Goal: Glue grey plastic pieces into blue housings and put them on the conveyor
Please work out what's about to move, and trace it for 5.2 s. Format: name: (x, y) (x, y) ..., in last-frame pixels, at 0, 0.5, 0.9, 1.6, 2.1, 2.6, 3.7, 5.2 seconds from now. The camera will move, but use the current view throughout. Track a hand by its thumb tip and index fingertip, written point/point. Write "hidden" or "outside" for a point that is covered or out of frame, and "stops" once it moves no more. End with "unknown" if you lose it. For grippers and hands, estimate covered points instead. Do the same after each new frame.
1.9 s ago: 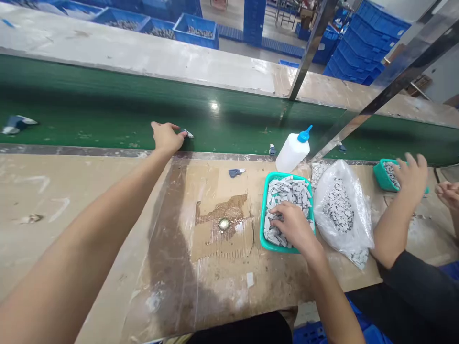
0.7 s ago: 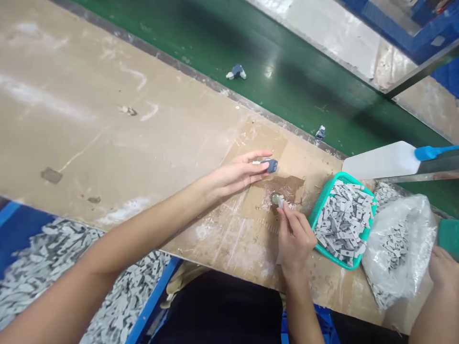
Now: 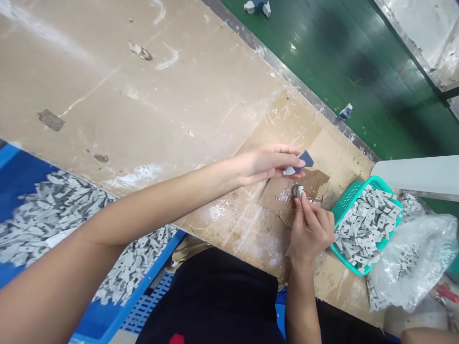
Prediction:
blue housing with grey tips: (303, 161) (314, 188) (324, 205) (341, 195) (320, 135) hidden outside outside
blue housing with grey tips: (346, 112) (346, 112) (346, 112) (346, 112) (346, 112) (346, 112) (337, 171) (305, 195)
small grey plastic piece: (300, 192) (329, 207) (321, 204) (318, 186) hidden hidden hidden hidden
small grey plastic piece: hidden hidden hidden hidden hidden hidden (334, 240) (316, 202)
left hand: (305, 166)/(306, 163) (300, 192)/(310, 185) (299, 202)/(316, 200) (306, 197)/(317, 178) (295, 131)/(293, 115) (311, 26)/(308, 22) (316, 179)/(315, 166) (303, 209)/(306, 195)
right hand: (300, 203)/(300, 191) (330, 216)/(339, 209) (323, 217)/(333, 209) (332, 212)/(338, 187) (401, 265)/(414, 252) (396, 276)/(392, 261) (334, 246)/(330, 226) (320, 213)/(326, 203)

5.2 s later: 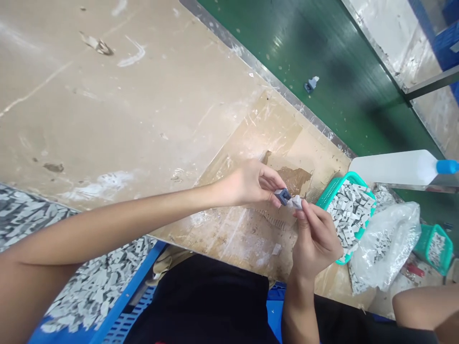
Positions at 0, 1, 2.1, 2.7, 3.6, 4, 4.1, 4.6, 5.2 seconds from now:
blue housing with grey tips: (283, 196) (273, 161) outside stops
blue housing with grey tips: (311, 85) (311, 85) (312, 49) (308, 168) (267, 158) (264, 159) (264, 160) (263, 162) (263, 172)
small grey plastic piece: (296, 202) (272, 151) hidden hidden hidden hidden hidden hidden hidden
left hand: (284, 209)/(287, 195) (266, 164)/(273, 153) (295, 70)/(291, 41) (291, 175)/(290, 154) (271, 171)/(279, 155) (270, 169)/(278, 153) (270, 170)/(279, 155) (270, 173)/(281, 160) (270, 181)/(281, 167)
right hand: (301, 212)/(305, 202) (368, 235)/(399, 222) (332, 218)/(329, 208) (333, 212)/(329, 210) (292, 204)/(292, 195) (284, 202)/(284, 198) (285, 203)/(286, 196) (281, 205)/(284, 192) (286, 202)/(286, 194)

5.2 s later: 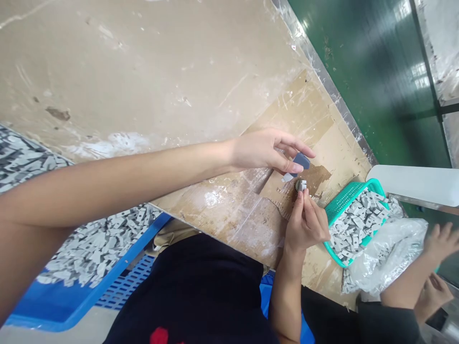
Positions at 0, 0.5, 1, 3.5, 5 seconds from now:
blue housing with grey tips: (301, 162) (309, 178) (327, 194) hidden hidden
small grey plastic piece: (303, 184) (316, 193) (307, 195) hidden hidden
white glue bottle with blue nozzle: (417, 184) (417, 184) (417, 184) (270, 181) (290, 182)
left hand: (301, 173)/(314, 160) (294, 189)/(305, 180) (286, 190)/(314, 190) (263, 188)/(296, 160) (272, 194)/(293, 155)
right hand: (303, 198)/(302, 190) (316, 203)/(320, 196) (306, 207)/(313, 200) (362, 295)/(367, 284) (330, 220)/(330, 213)

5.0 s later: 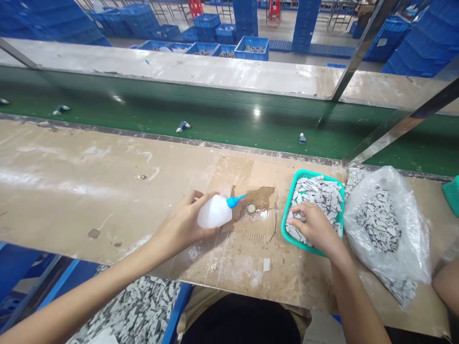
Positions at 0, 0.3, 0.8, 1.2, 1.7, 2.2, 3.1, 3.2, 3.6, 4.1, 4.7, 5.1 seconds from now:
blue housing with grey tips: (303, 139) (303, 139) (303, 139) (282, 138) (258, 138) (196, 187) (204, 193) (204, 194) (206, 198) (209, 201) (200, 194) (194, 193)
small grey plastic piece: hidden (307, 215) (322, 237) (323, 246) (284, 246) (254, 208) (246, 207) (245, 207) (249, 206) (239, 206) (238, 203) (236, 201)
white glue bottle with blue nozzle: (214, 212) (262, 154) (332, 152) stops
left hand: (214, 226)/(217, 196) (266, 176)/(260, 137) (339, 169)/(333, 140) (281, 140)/(291, 135) (267, 146)/(264, 147) (227, 191)/(236, 186) (229, 193)/(230, 193) (230, 193)/(232, 194) (235, 207)/(235, 200) (238, 213)/(240, 209) (239, 213)/(239, 206) (237, 211)/(239, 204)
right hand: (289, 219)/(288, 214) (304, 217)/(304, 212) (325, 242)/(323, 236) (327, 219)/(326, 213) (290, 226)/(292, 216) (256, 215)/(257, 207) (252, 215)/(245, 208) (251, 215)/(244, 207) (255, 212)/(250, 203) (247, 214)/(238, 204) (251, 215)/(231, 202) (247, 215)/(229, 200)

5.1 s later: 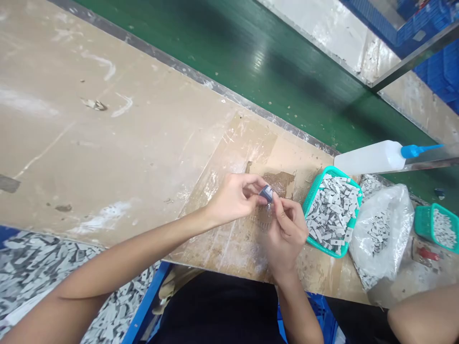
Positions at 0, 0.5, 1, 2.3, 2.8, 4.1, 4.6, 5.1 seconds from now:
blue housing with grey tips: (266, 194) (257, 185) (280, 156) (246, 40) stops
small grey plastic piece: (269, 190) (258, 169) (271, 146) hidden hidden hidden hidden hidden
small grey plastic piece: hidden hidden hidden hidden (333, 217) (282, 206) stops
left hand: (263, 201)/(269, 194) (256, 177)/(258, 167) (267, 155)/(266, 150) (230, 128)/(232, 122) (278, 183)/(276, 170) (284, 211)/(279, 204) (280, 213)/(276, 206) (277, 213)/(272, 209)
right hand: (279, 210)/(273, 193) (329, 225)/(340, 208) (367, 245)/(380, 236) (315, 214)/(311, 215) (340, 223)/(328, 211) (280, 213)/(279, 199) (280, 213)/(275, 202) (278, 214)/(275, 201)

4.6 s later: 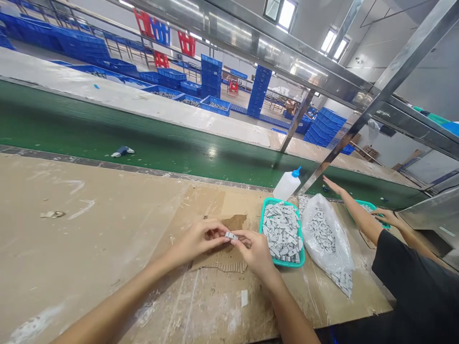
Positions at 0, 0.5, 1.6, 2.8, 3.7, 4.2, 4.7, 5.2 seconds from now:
left hand: (229, 239)/(229, 239) (227, 239)/(226, 242) (228, 240)/(229, 241) (184, 198)/(189, 202) (186, 199)/(191, 203) (186, 199)/(190, 203) (215, 184)/(219, 183) (261, 177)/(267, 178)

